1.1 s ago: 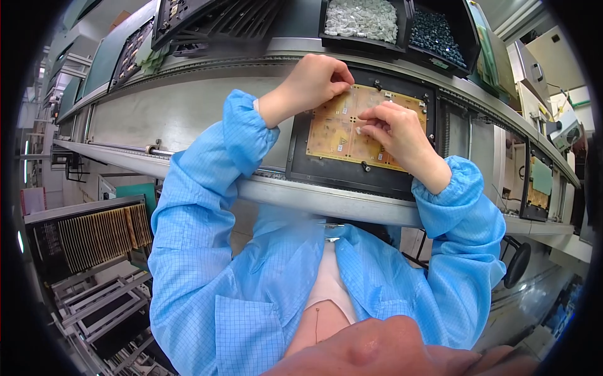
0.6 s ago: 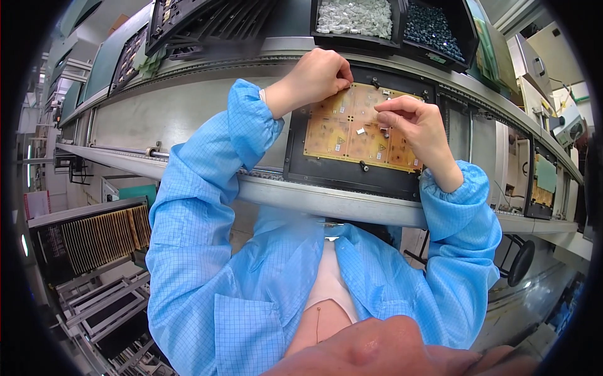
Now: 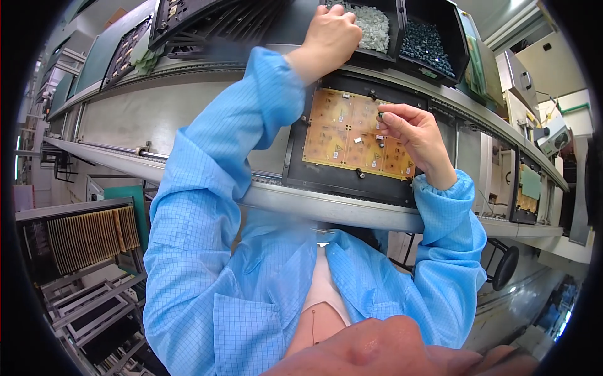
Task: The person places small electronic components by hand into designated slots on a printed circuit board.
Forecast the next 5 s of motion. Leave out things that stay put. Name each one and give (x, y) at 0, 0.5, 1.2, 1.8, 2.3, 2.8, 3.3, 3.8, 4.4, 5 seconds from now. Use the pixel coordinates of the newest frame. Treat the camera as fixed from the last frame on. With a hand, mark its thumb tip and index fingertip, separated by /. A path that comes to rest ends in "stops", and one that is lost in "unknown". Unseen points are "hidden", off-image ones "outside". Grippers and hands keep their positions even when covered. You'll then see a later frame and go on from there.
small dark capacitor: (381, 116) (382, 110) (372, 106) (369, 118) (366, 116) (385, 111) (382, 109) (395, 114) stops
left hand: (353, 40)/(349, 36) (370, 45)/(368, 43) (363, 61)/(366, 56) (371, 118)/(370, 112) (367, 114)/(366, 108) (358, 92)/(361, 86) (352, 85)/(355, 82) (350, 105)/(356, 99) (364, 121)/(368, 117) (350, 125)/(350, 120)
right hand: (388, 116)/(379, 108) (389, 112)/(385, 110) (383, 103)/(388, 101) (384, 111)/(384, 115) (383, 113)/(379, 110) (397, 112)/(399, 106) (396, 108)/(397, 103) (439, 57)/(441, 50) (425, 43)/(428, 42) (394, 91)/(396, 89)

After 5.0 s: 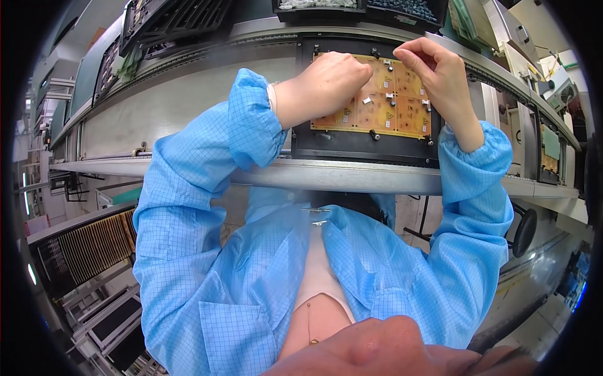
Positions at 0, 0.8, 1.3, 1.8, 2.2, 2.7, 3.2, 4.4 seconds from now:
small dark capacitor: (395, 53) (395, 83) (396, 94) (410, 105) (409, 111) (410, 112) (405, 110) (405, 110)
left hand: (348, 88)/(348, 83) outside (360, 99)/(365, 94) (378, 89)/(380, 86) (374, 86)/(381, 80) (374, 87)/(381, 82) (355, 90)/(365, 92) (146, 3)/(124, 8)
right hand: (401, 53)/(401, 50) (405, 81)/(390, 77) (403, 97)/(394, 88) (414, 111)/(411, 101) (418, 115)/(419, 109) (419, 116)/(419, 110) (445, 107)/(447, 103) (439, 101)/(419, 108)

